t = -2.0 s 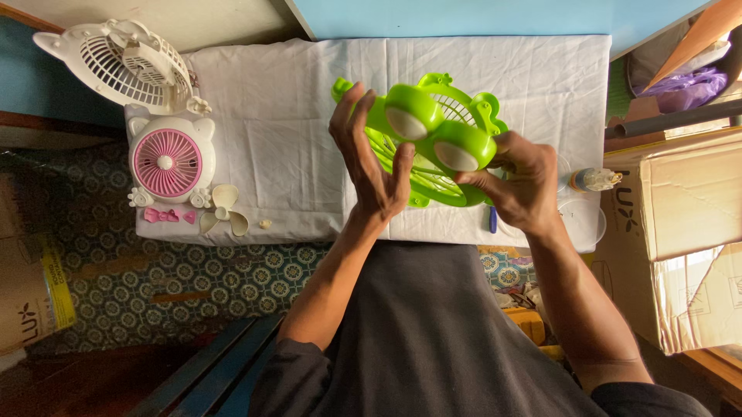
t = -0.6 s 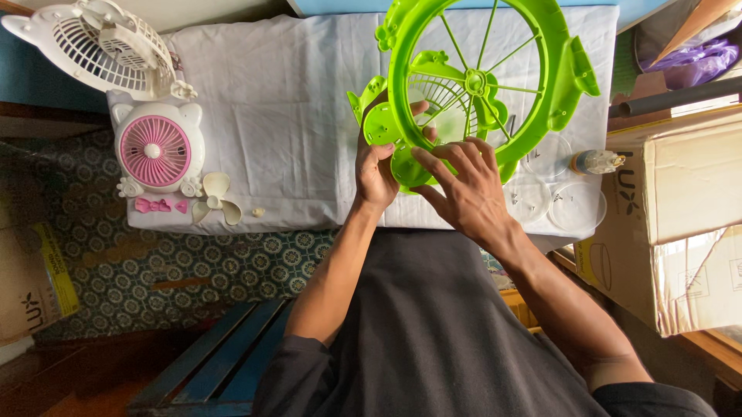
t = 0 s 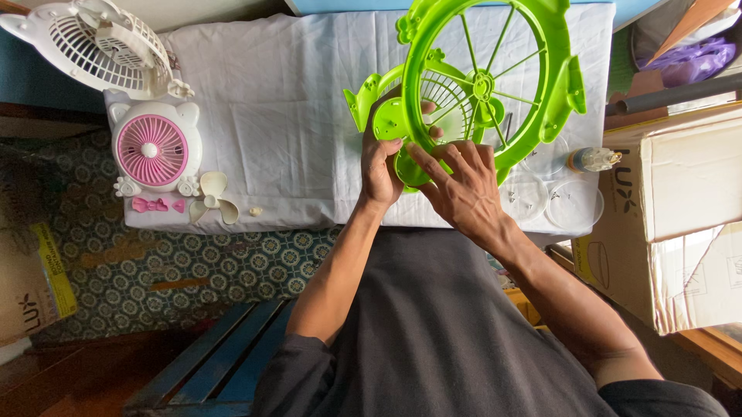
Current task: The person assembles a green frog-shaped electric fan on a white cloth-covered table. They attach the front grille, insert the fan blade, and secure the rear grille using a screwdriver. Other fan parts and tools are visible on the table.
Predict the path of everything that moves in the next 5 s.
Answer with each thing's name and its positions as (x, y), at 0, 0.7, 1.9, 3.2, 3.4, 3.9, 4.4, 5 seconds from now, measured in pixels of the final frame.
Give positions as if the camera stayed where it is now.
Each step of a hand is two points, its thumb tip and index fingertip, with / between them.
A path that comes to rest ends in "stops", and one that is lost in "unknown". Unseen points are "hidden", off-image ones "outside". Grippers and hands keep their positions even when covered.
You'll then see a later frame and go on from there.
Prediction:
green frog-shaped front grille: (482, 83) (489, 83) (469, 97) (496, 85) (491, 85) (496, 87) (488, 85) (494, 92)
left hand: (396, 140)/(405, 88) (408, 132)/(418, 93) (406, 115)/(420, 86) (422, 156)/(404, 104) stops
right hand: (418, 183)/(409, 144) (424, 175)/(421, 151) (448, 156)/(444, 120) (435, 150)/(439, 137) (436, 150)/(435, 141) (432, 151)/(432, 124) (437, 153)/(418, 109) (443, 160)/(402, 135)

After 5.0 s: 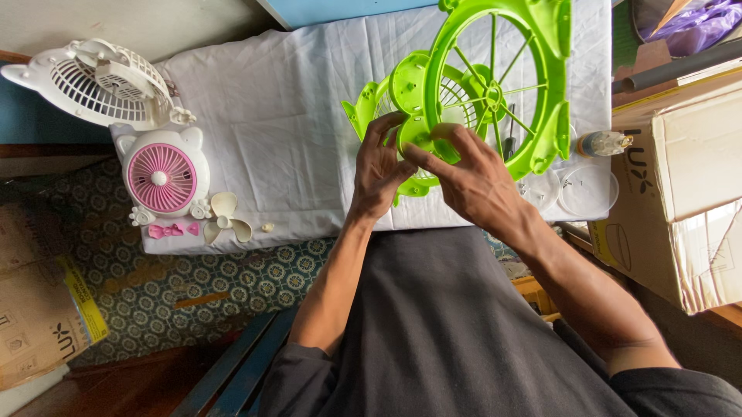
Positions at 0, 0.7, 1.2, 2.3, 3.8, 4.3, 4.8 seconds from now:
green frog-shaped front grille: (492, 95) (475, 101) (441, 94) (456, 139) (317, 181) (312, 188) (293, 199)
white dome eye cap: hidden hidden (426, 129) (450, 160) (269, 239) (275, 232) hidden
white dome eye cap: hidden hidden hidden (512, 62) (340, 123) (336, 135) (311, 141)
left hand: (421, 164)/(404, 112) (419, 160)/(405, 114) (439, 148)/(420, 113) (461, 175)/(443, 139) (276, 244)/(253, 233) (281, 240)/(258, 221) (248, 223)/(236, 214)
right hand: (446, 166)/(404, 146) (434, 160)/(419, 131) (459, 153)/(456, 121) (539, 126)/(536, 99) (369, 164)/(365, 149) (361, 177)/(357, 161) (338, 182)/(336, 167)

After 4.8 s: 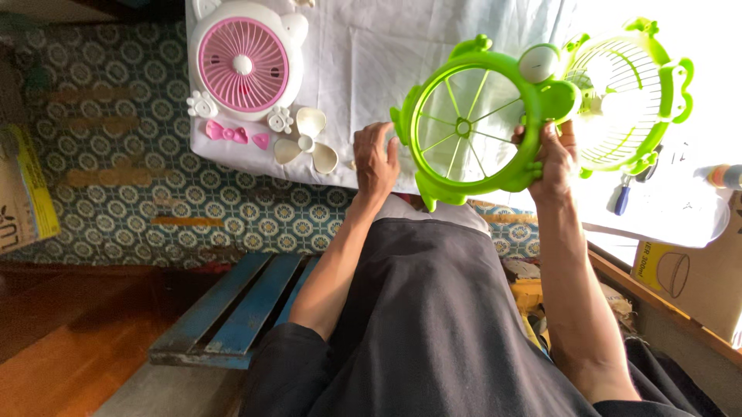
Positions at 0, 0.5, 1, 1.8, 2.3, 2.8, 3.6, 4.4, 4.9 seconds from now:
green frog-shaped front grille: (466, 127) (480, 124) (505, 103) (545, 97) (556, 93) (492, 90) (489, 121) (503, 115) (506, 123)
white dome eye cap: (538, 64) (505, 62) hidden hidden hidden (437, 91) (418, 96) (411, 165) (411, 165)
left hand: (394, 140)/(389, 125) (462, 106)/(459, 73) (446, 100)/(445, 70) (438, 117)/(454, 76) (451, 122)/(465, 61) (469, 109)/(457, 74) (433, 110)/(423, 79) (413, 176)/(413, 155) (411, 164)/(413, 150)
right hand: (550, 122)/(550, 104) (535, 135)/(539, 107) (483, 170)/(476, 144) (475, 175)/(464, 128) (479, 174)/(475, 118) (493, 166)/(495, 112) (524, 134)/(525, 108) (592, 118)/(591, 105) (595, 125)/(590, 114)

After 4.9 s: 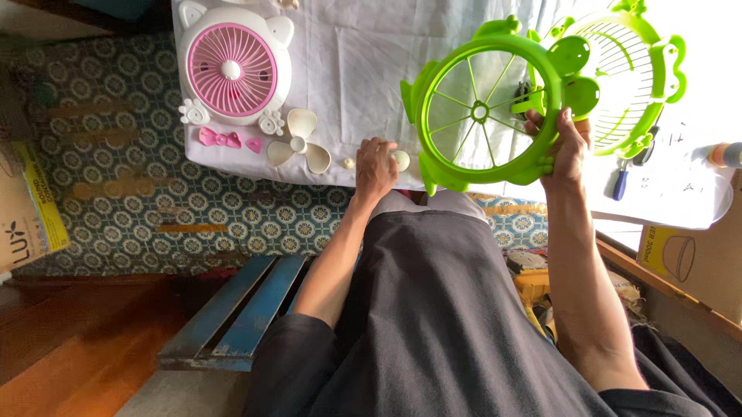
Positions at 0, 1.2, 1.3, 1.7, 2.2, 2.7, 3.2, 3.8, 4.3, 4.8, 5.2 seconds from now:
green frog-shaped front grille: (481, 112) (441, 108) (436, 107) (426, 95) (447, 73) (426, 80) (381, 86) (381, 89) stops
left hand: (392, 158)/(393, 144) (455, 121)/(445, 104) (449, 118)/(441, 99) (434, 104)/(427, 91) (453, 90)/(434, 72) (375, 98)/(342, 82) (330, 103)/(308, 87) (329, 104)/(314, 97) (332, 105)/(320, 100) stops
right hand: (567, 109)/(562, 97) (468, 177)/(455, 148) (457, 184)/(446, 150) (494, 165)/(515, 118) (532, 114)/(525, 100) (513, 81)/(500, 75) (432, 70)/(434, 65) (408, 79)/(428, 71) (408, 81)/(427, 73) stops

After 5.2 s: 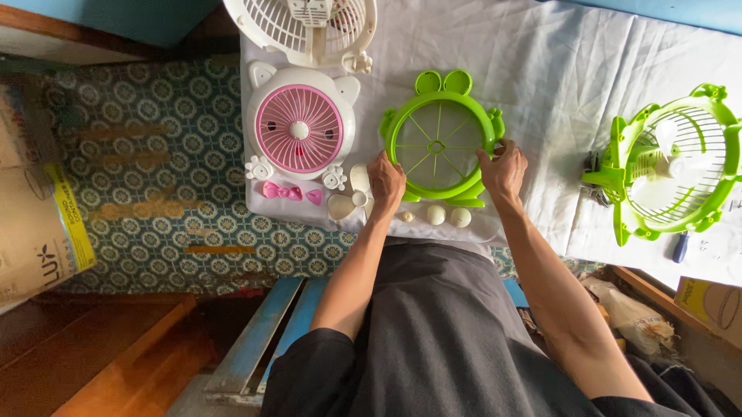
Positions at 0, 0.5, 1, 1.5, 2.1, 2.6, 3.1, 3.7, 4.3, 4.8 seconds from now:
green frog fan body with blade: (670, 167) (670, 167) (670, 167) (670, 167) (670, 167) (677, 158) (683, 164) (704, 183) (712, 201) (701, 185)
left hand: (398, 163)/(389, 158) (416, 158)/(403, 139) (491, 163)/(486, 133) (599, 175)/(598, 145) (641, 160)/(632, 126) (617, 157)/(604, 135) (617, 166)/(604, 144) (642, 156)/(620, 123) (658, 177)/(655, 154) (639, 171)/(648, 152)
right hand: (478, 153)/(500, 142) (488, 163)/(503, 151) (526, 174)/(547, 154) (664, 192)/(683, 175) (740, 201)/outside (725, 184)/(711, 187) outside/(728, 182) outside outside outside

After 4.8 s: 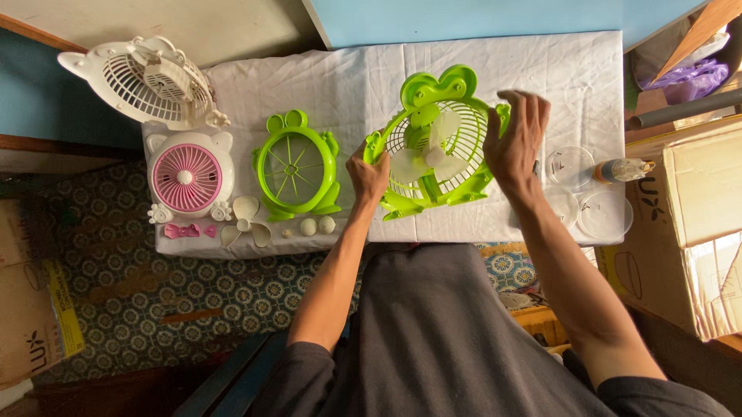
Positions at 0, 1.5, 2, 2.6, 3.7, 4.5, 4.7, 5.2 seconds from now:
green frog fan body with blade: (435, 151) (444, 143) (446, 140) (448, 137) (450, 140) (452, 135) (455, 135) (451, 142)
left hand: (382, 150)/(381, 134) (392, 154)/(384, 135) (391, 152)/(386, 135) (399, 151)/(392, 129) (395, 150)/(389, 132) (399, 149)/(389, 129) (404, 169)/(392, 131) (401, 123)/(424, 124)
right hand: (494, 111)/(501, 97) (428, 149)/(445, 137) (430, 147)/(449, 138) (425, 151)/(447, 142) (435, 150)/(454, 141) (437, 143)/(453, 134) (444, 139)/(454, 134) (450, 148)/(455, 143)

